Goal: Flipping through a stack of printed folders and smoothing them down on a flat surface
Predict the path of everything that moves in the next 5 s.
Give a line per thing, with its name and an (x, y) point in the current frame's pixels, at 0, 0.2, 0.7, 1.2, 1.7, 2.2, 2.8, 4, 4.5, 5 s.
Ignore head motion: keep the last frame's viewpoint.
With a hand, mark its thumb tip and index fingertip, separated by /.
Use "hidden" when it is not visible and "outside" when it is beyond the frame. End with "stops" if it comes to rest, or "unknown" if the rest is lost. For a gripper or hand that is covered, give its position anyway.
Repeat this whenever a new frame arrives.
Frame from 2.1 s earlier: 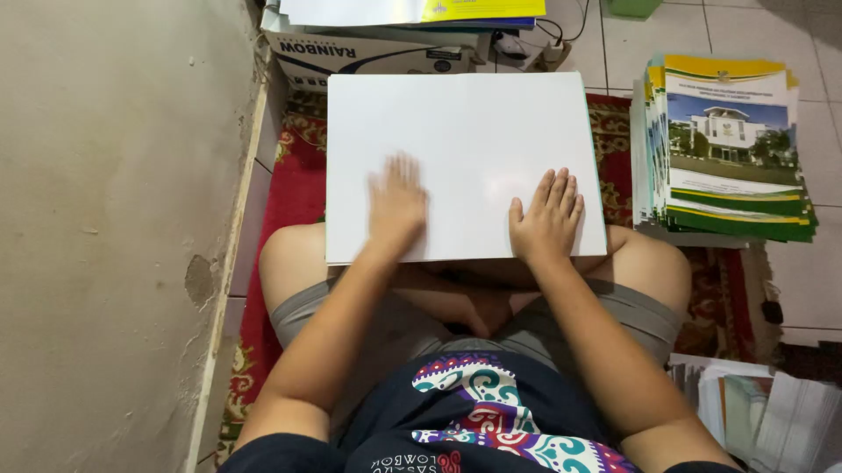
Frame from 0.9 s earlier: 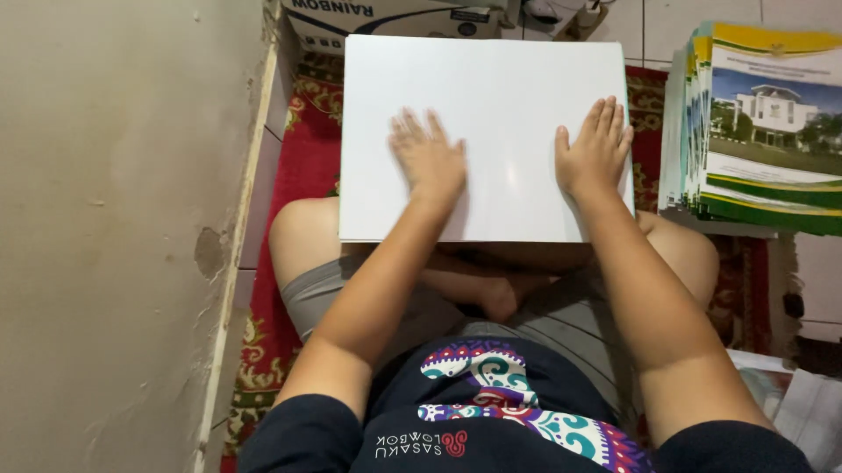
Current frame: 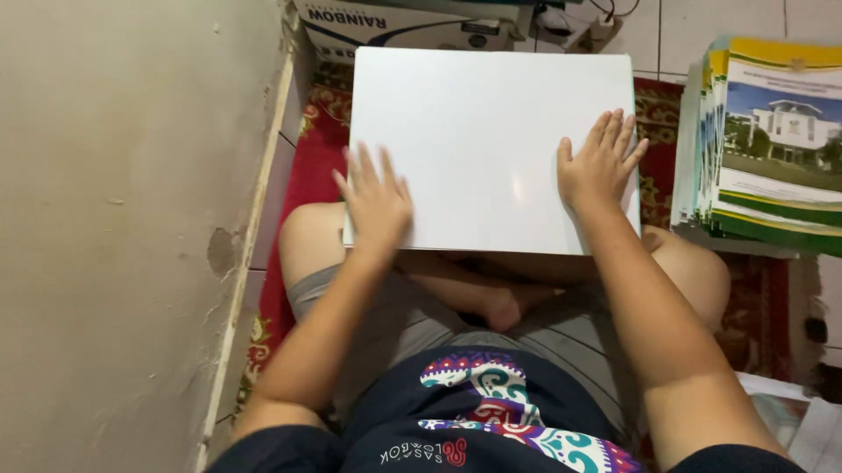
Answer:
yellow and green printed folder with white inside: (789, 129) (789, 129) (789, 129) (789, 129) (789, 129) (789, 129) (789, 129) (789, 129) (804, 148) (801, 144)
left hand: (402, 181)/(383, 150) (404, 191)/(381, 157) (405, 193)/(387, 157) (398, 193)/(383, 159) (511, 122)/(505, 90) (391, 82)/(375, 52) (406, 176)/(378, 143) (561, 134)/(556, 103) (559, 130)/(552, 105) (557, 131)/(549, 106)
right hand: (563, 142)/(606, 116) (534, 167)/(563, 132) (455, 106)/(473, 68) (570, 153)/(607, 126) (570, 178)/(605, 145) (570, 176)/(608, 142) (571, 179)/(607, 148) (649, 193)/(648, 174) (702, 204)/(740, 206) (704, 197)/(737, 198)

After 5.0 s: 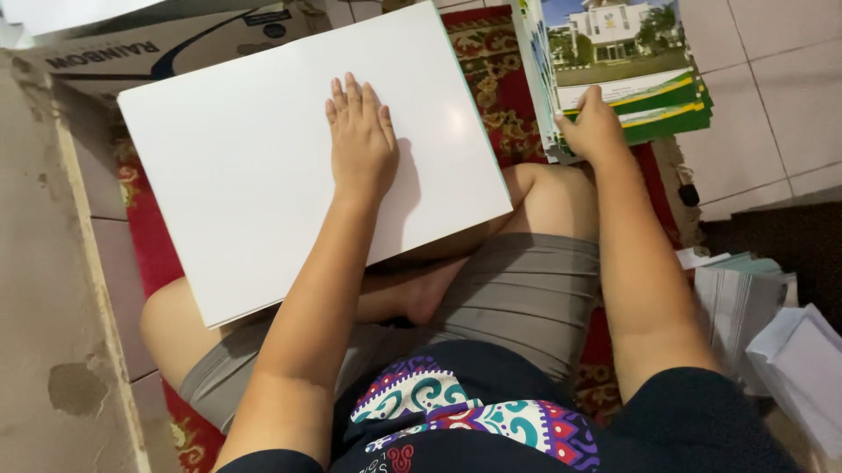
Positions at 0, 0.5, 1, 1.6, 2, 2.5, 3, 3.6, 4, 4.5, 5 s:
yellow and green printed folder with white inside: (618, 34) (551, 37) (427, 134) (411, 128) (395, 135) stops
left hand: (383, 110)/(366, 84) (397, 125)/(399, 93) (363, 165)/(351, 143) (311, 167)/(299, 135) (332, 180)/(316, 138) (333, 185)/(315, 136) (330, 176)/(317, 136) (336, 178)/(325, 138) (336, 170)/(326, 136) (423, 237)/(415, 191) (331, 129)/(299, 93)
right hand: (555, 116)/(583, 107) (552, 101)/(561, 105) (550, 226)/(582, 193) (525, 180)/(521, 155) (507, 185)/(494, 165) (502, 193)/(495, 176) (350, 192)/(350, 137) (438, 232)/(432, 171) (400, 180)/(408, 134) (412, 176)/(405, 132) (407, 177)/(407, 130)

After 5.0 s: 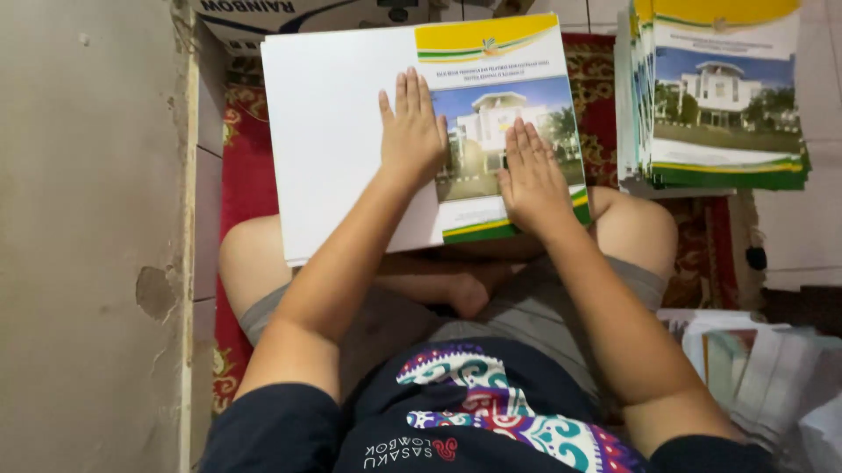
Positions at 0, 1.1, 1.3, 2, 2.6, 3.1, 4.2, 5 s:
left hand: (443, 113)/(420, 76) (439, 119)/(418, 84) (461, 110)/(423, 81) (456, 121)/(425, 88) (457, 114)/(425, 82) (459, 114)/(427, 81) (456, 60)/(430, 16) (450, 131)/(435, 94)
right hand: (500, 171)/(511, 128) (545, 172)/(574, 136) (545, 168)/(574, 134) (429, 82)/(415, 54) (537, 168)/(560, 132) (491, 51)/(496, 5) (518, 94)/(546, 62) (453, 141)/(445, 102)

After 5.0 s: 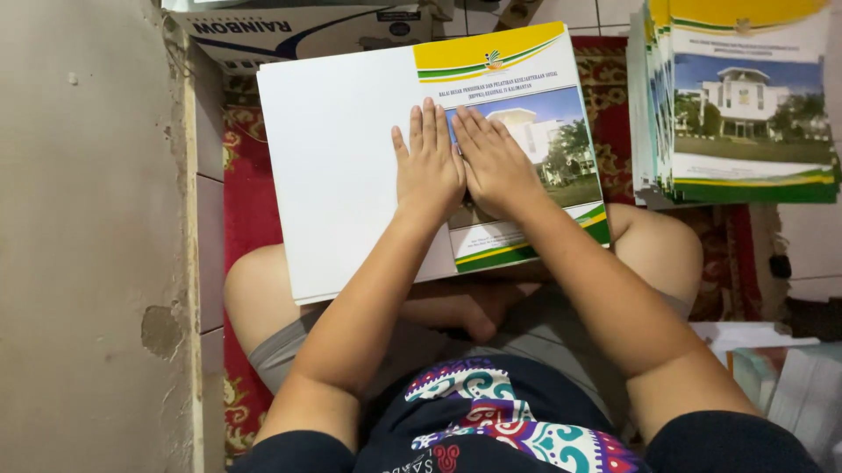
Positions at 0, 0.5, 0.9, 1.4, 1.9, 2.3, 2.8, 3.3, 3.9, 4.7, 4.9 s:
yellow and green printed folder with white inside: (510, 147) (510, 147) (510, 147) (510, 147) (510, 147) (510, 147) (510, 147) (515, 150) (515, 157) (479, 167) (512, 150)
left hand: (457, 150)/(441, 110) (454, 149)/(437, 108) (457, 147)/(440, 106) (460, 146)/(442, 105) (477, 158)/(462, 115) (438, 174)/(429, 134) (440, 173)/(435, 135) (445, 183)/(433, 139) stops
right hand: (460, 161)/(451, 120) (529, 76)/(552, 36) (552, 237)/(568, 194) (561, 22)/(583, 4) (584, 215)/(602, 190) (598, 231)/(607, 221) (617, 229)/(615, 207) (617, 228)/(615, 206) (612, 232)/(616, 205) (496, 272)/(491, 231) (656, 230)/(619, 169)

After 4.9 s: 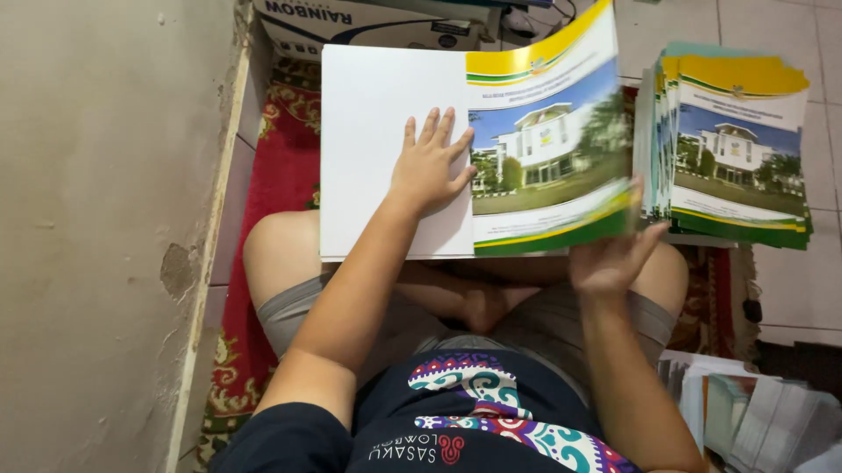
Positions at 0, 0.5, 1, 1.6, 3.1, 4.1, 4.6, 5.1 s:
yellow and green printed folder with white inside: (550, 145) (520, 141) (476, 162) (466, 157) stops
left hand: (476, 170)/(473, 133) (467, 156)/(470, 131) (394, 137)/(377, 79) (455, 140)/(447, 107) (491, 66)/(476, 34) (459, 190)/(455, 147) (457, 185)/(456, 150) (496, 133)/(467, 97)
right hand: (667, 229)/(638, 176) (504, 212)/(498, 182) (476, 208)/(463, 181) (459, 133)/(462, 97) (523, 162)/(544, 128) (457, 150)/(457, 116) (470, 133)/(471, 102) (513, 219)/(524, 180)

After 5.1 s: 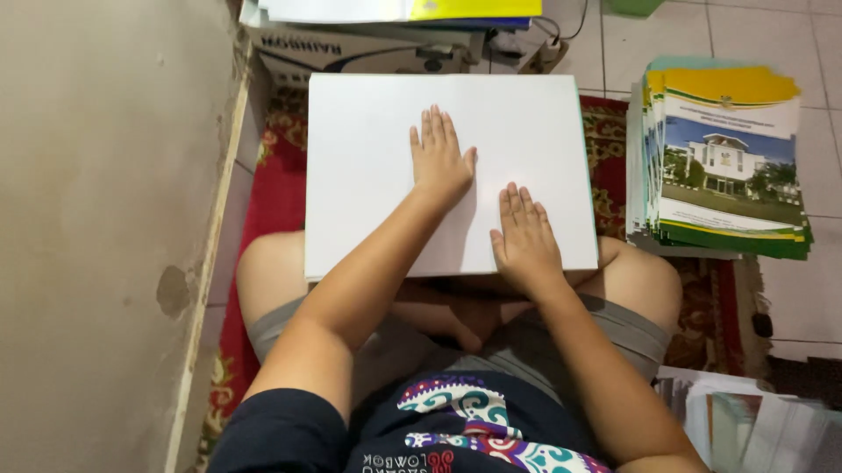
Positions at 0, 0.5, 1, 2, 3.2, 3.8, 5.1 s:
yellow and green printed folder with white inside: (730, 158) (730, 158) (730, 158) (730, 158) (726, 144) (538, 172) (542, 160)
left hand: (475, 150)/(446, 117) (457, 133)/(458, 102) (460, 261)/(478, 220) (579, 196)/(595, 162) (482, 162)/(490, 149) (486, 165)/(484, 169) (437, 168)/(437, 141)
right hand: (492, 233)/(503, 194) (495, 231)/(505, 192) (492, 231)/(503, 192) (564, 210)/(584, 174) (720, 198)/(720, 201) (555, 238)/(550, 230) (610, 222)/(609, 202)

